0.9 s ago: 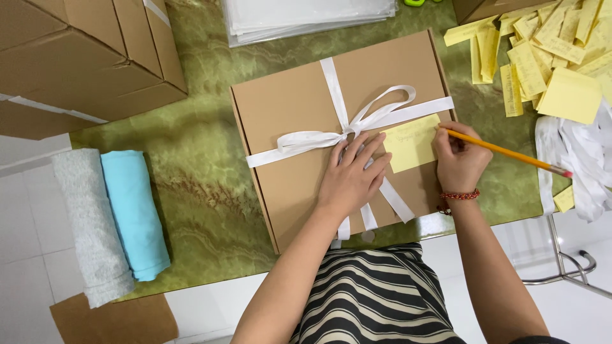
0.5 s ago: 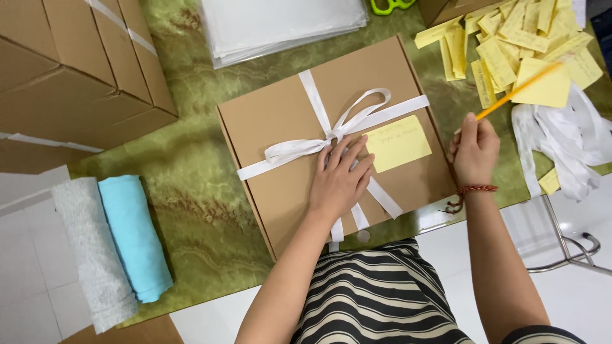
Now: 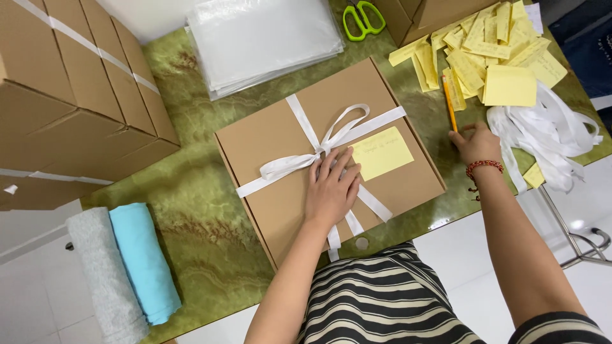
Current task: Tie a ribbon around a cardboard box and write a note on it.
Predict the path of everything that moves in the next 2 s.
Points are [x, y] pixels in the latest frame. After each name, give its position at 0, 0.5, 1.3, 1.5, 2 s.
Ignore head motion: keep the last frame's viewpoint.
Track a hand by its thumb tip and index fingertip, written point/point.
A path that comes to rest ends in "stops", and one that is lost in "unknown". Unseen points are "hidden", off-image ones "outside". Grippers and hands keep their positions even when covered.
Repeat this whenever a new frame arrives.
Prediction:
yellow pencil: [449, 103] [452, 116] [452, 116] [452, 116] hidden
yellow sticky note with handwriting: [382, 153] [375, 151] [368, 154] [369, 155] [382, 80]
left hand: [357, 177]/[359, 167] [356, 178]/[358, 167] [365, 172]/[348, 141] [366, 175]/[352, 144] [307, 162]/[308, 154]
right hand: [451, 135]/[464, 132] [397, 143]/[400, 140] [394, 153]/[395, 142] [394, 152]/[395, 143] [405, 84]/[413, 78]

